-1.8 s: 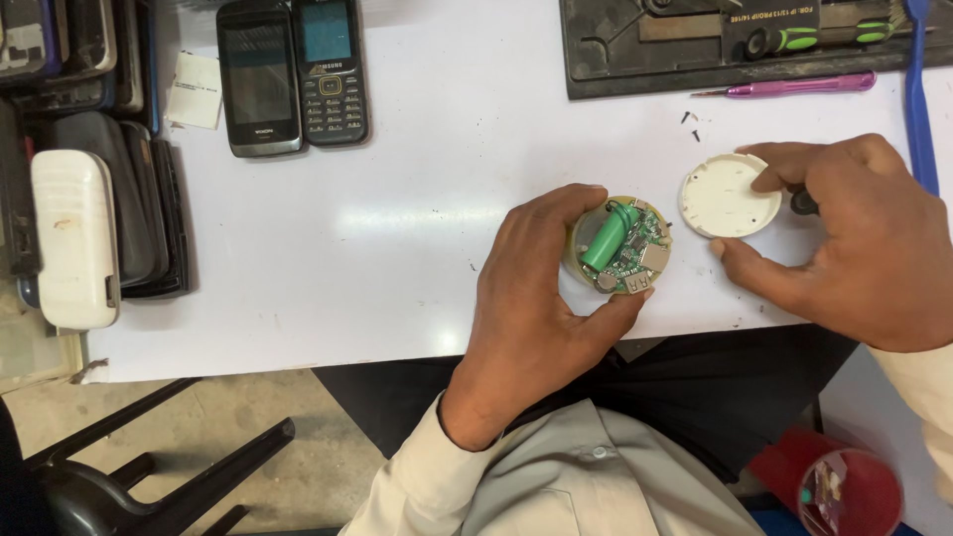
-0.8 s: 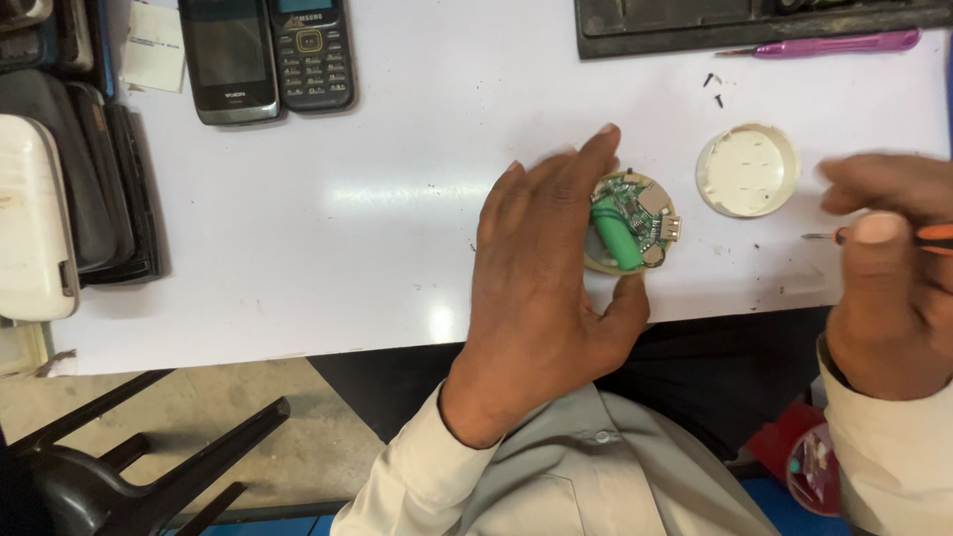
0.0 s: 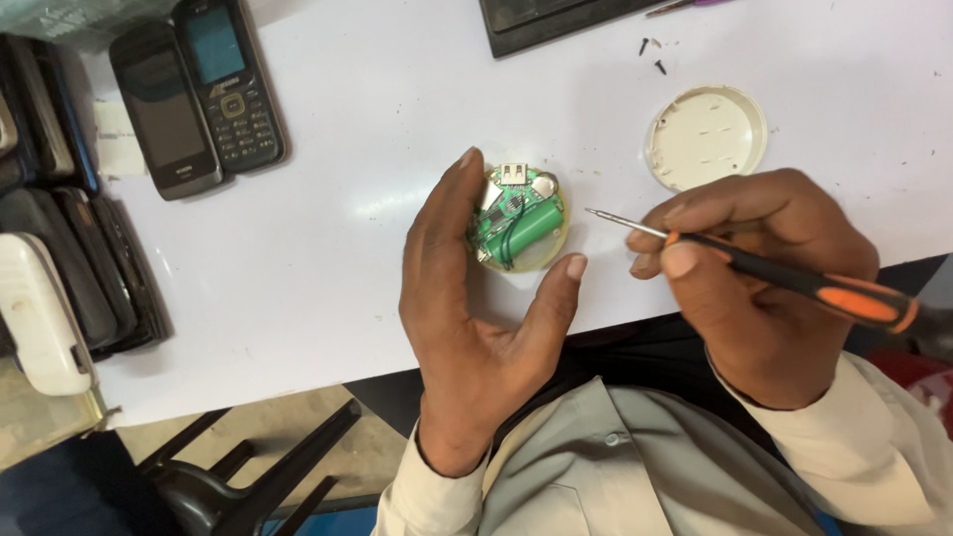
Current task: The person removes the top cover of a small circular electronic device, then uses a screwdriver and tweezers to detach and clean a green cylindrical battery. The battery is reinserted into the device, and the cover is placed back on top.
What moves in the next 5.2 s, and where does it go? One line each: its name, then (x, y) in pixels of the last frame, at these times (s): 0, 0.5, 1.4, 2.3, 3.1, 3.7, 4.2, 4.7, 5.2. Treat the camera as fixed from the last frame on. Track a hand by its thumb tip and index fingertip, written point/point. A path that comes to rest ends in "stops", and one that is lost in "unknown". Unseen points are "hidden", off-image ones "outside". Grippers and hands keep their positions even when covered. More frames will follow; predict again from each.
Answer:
round yellow device with circuit board: (520, 217) (513, 223) (522, 212) (528, 209) (542, 211) (542, 211) (553, 236) (564, 241) (579, 252)
green cylindrical battery: (526, 232) (524, 236) (530, 227) (537, 223) (554, 225) (554, 225) (522, 256) (535, 263) (553, 282)
orange and black screwdriver: (782, 275) (724, 309) (733, 311) (735, 309) (776, 269) (771, 257) (771, 260) (753, 260) (732, 265)
left hand: (568, 259)/(470, 174) (521, 243)/(467, 184) (532, 232)/(469, 158) (539, 231)/(482, 153) (580, 280)/(461, 203) (589, 277)/(464, 164) (575, 290)/(489, 169) (587, 298)/(505, 176) (582, 308)/(543, 224)
right hand: (671, 241)/(684, 213) (636, 289)/(627, 245) (645, 286)/(631, 254) (646, 277)/(635, 246) (695, 241)/(698, 205) (698, 209)/(686, 187) (688, 228)/(672, 200) (663, 240)/(666, 199) (647, 280)/(649, 189)

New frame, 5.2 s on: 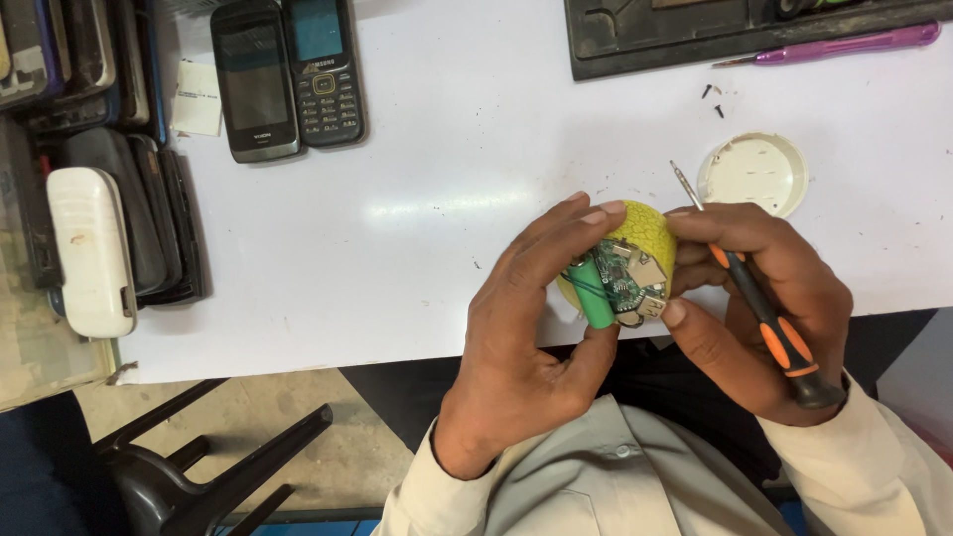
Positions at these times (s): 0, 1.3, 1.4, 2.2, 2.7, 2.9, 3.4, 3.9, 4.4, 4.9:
round yellow device with circuit board: (618, 265) (636, 293) (636, 293) (632, 292) (633, 302) (634, 303) (634, 310) (636, 313) (633, 314) (595, 264)
green cylindrical battery: (590, 290) (612, 303) (612, 303) (599, 292) (593, 294) (594, 295) (602, 307) (607, 313) (604, 308) (580, 278)
orange and black screwdriver: (753, 292) (781, 310) (781, 310) (774, 331) (781, 343) (778, 347) (784, 338) (774, 326) (777, 328) (828, 313)
left hand: (612, 318)/(596, 234) (621, 339)/(615, 212) (619, 338)/(615, 214) (612, 346)/(627, 236) (573, 348)/(630, 256) (577, 348)/(631, 257) (602, 366)/(638, 264) (620, 362)/(641, 260) (619, 360)/(644, 264) (620, 299)/(565, 216)
right hand: (673, 299)/(685, 217) (686, 332)/(714, 272) (686, 333)/(714, 273) (665, 349)/(710, 286) (678, 335)/(708, 283) (674, 335)/(704, 285) (680, 352)/(700, 296) (681, 350)/(694, 295) (678, 346)/(701, 294) (762, 279)/(723, 222)

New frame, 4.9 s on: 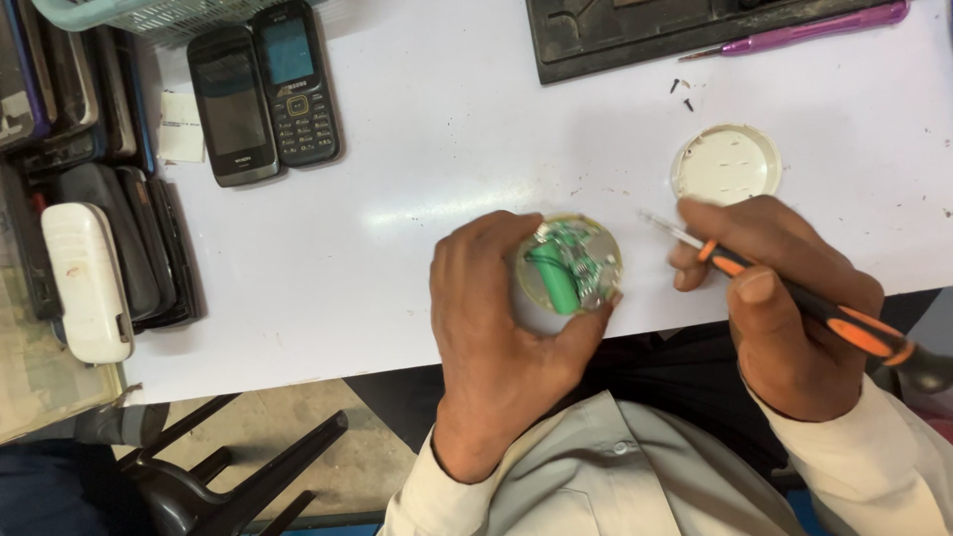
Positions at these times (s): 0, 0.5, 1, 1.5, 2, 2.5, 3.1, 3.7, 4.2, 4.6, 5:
round yellow device with circuit board: (570, 264) (564, 243) (564, 244) (564, 243) (568, 244) (578, 238) (595, 250) (599, 252) (596, 252) (593, 252) (588, 244)
green cylindrical battery: (557, 278) (552, 257) (552, 257) (553, 258) (558, 260) (566, 251) (576, 261) (582, 269) (579, 269) (577, 270) (575, 256)
orange and black screwdriver: (804, 301) (729, 363) (723, 361) (734, 347) (804, 312) (800, 318) (809, 312) (809, 307) (808, 306) (798, 289) (751, 234)
left hand: (600, 296)/(536, 218) (588, 286)/(518, 217) (584, 286)/(518, 223) (582, 286)/(521, 219) (578, 309)/(517, 234) (579, 284)/(531, 215) (582, 290)/(549, 223) (579, 293)/(545, 233) (584, 292)/(542, 227) (597, 300)/(546, 223) (597, 298)/(533, 198)
right hand: (736, 270)/(697, 214) (652, 340)/(658, 309) (643, 335)/(660, 312) (657, 330)/(663, 309) (737, 289)/(729, 282) (738, 293)/(727, 286) (747, 282)/(727, 290) (753, 281)/(732, 278) (753, 279)/(732, 279) (745, 262)/(745, 232) (669, 203)/(685, 174)

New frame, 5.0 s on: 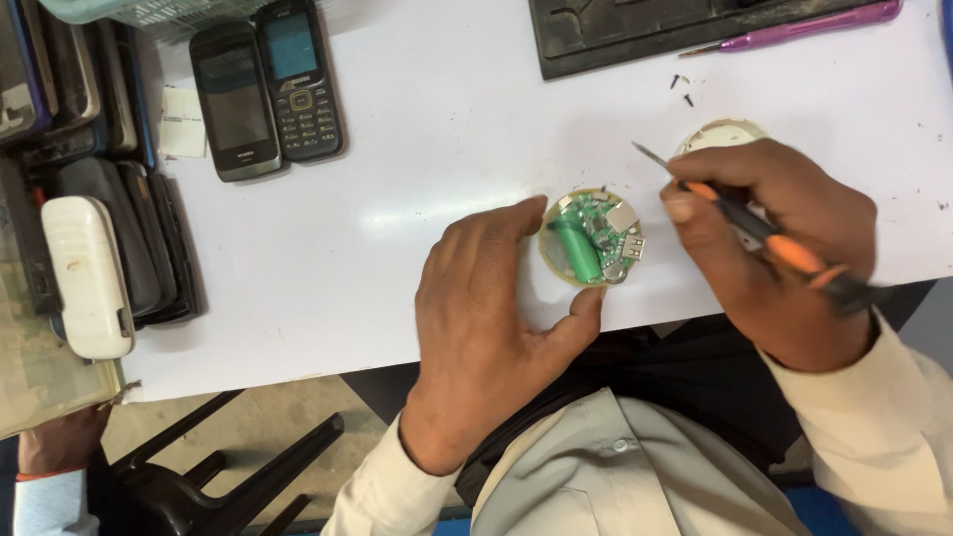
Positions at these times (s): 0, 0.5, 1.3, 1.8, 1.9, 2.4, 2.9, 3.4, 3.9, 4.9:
round yellow device with circuit board: (591, 237) (577, 242) (579, 241) (578, 247) (578, 248) (575, 249) (579, 248) (578, 248) stops
orange and black screwdriver: (752, 225) (665, 193) (611, 182) stops
left hand: (599, 291)/(537, 191) (612, 282)/(538, 181) (605, 282)/(554, 191) (611, 284)/(546, 203) (609, 283)/(543, 211) (612, 283)/(535, 213) (616, 281)/(541, 215) (615, 281)/(542, 212) (609, 278)/(539, 210) (596, 293)/(539, 212)
right hand: (671, 196)/(686, 167) (675, 177)/(627, 136) (613, 290)/(632, 199) (607, 296)/(620, 236) (598, 293)/(619, 251) (604, 296)/(607, 255) (607, 284)/(621, 245) (607, 289)/(628, 247) (611, 298)/(609, 249) (617, 294)/(622, 241)

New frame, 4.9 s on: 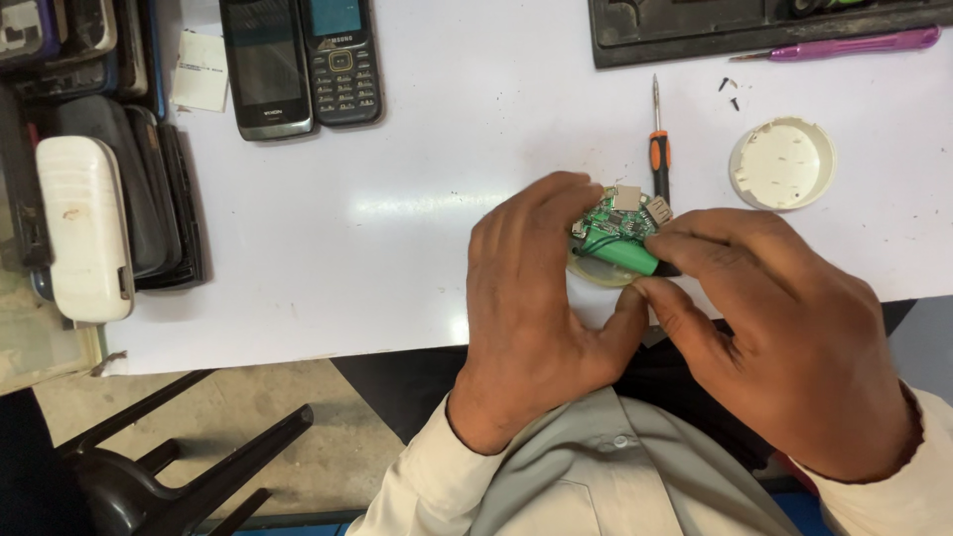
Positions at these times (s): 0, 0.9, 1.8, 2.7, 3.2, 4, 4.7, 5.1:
green cylindrical battery: (621, 252) (618, 255) (623, 253) (638, 255) (715, 236) (641, 264) (562, 266) (606, 339)
left hand: (632, 288)/(589, 200) (618, 287)/(604, 227) (578, 243)/(576, 236) (590, 242)/(584, 225) (597, 244)/(587, 230) (620, 290)/(629, 225) (571, 289)/(565, 262) (582, 341)/(613, 319)
right hand: (652, 291)/(665, 237) (647, 291)/(673, 249) (652, 283)/(671, 243) (632, 267)/(645, 230) (712, 257)/(717, 227) (655, 289)/(670, 217) (676, 302)/(699, 241) (641, 378)/(641, 314)

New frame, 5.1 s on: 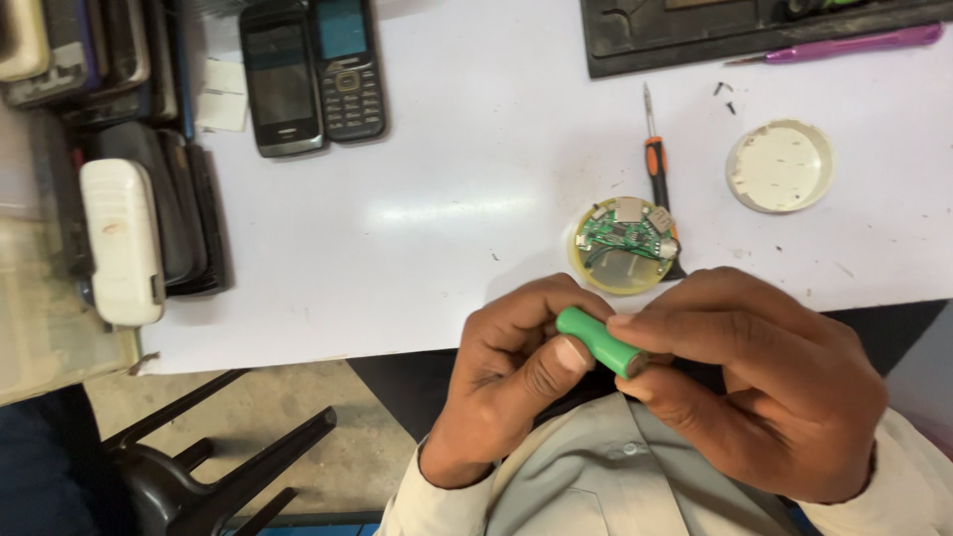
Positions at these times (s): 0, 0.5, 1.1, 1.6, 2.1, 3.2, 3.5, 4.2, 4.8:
green cylindrical battery: (600, 341) (603, 327) (518, 283) (482, 294) hidden (649, 372) (657, 369) (642, 346) (536, 273)
left hand: (575, 343)/(608, 322) (580, 335)/(612, 295) (485, 291)/(532, 303) (432, 262)/(512, 307) (521, 329)/(519, 373) (629, 388)/(641, 341) (643, 384)/(661, 342) (651, 351)/(633, 320) (558, 279)/(527, 255)
right hand: (635, 380)/(633, 317) (609, 347)/(623, 300) (747, 273)/(753, 256) (678, 290)/(682, 267) (683, 322)/(687, 292) (692, 354)/(639, 386) (695, 334)/(642, 385) (685, 327)/(657, 304) (706, 257)/(723, 228)

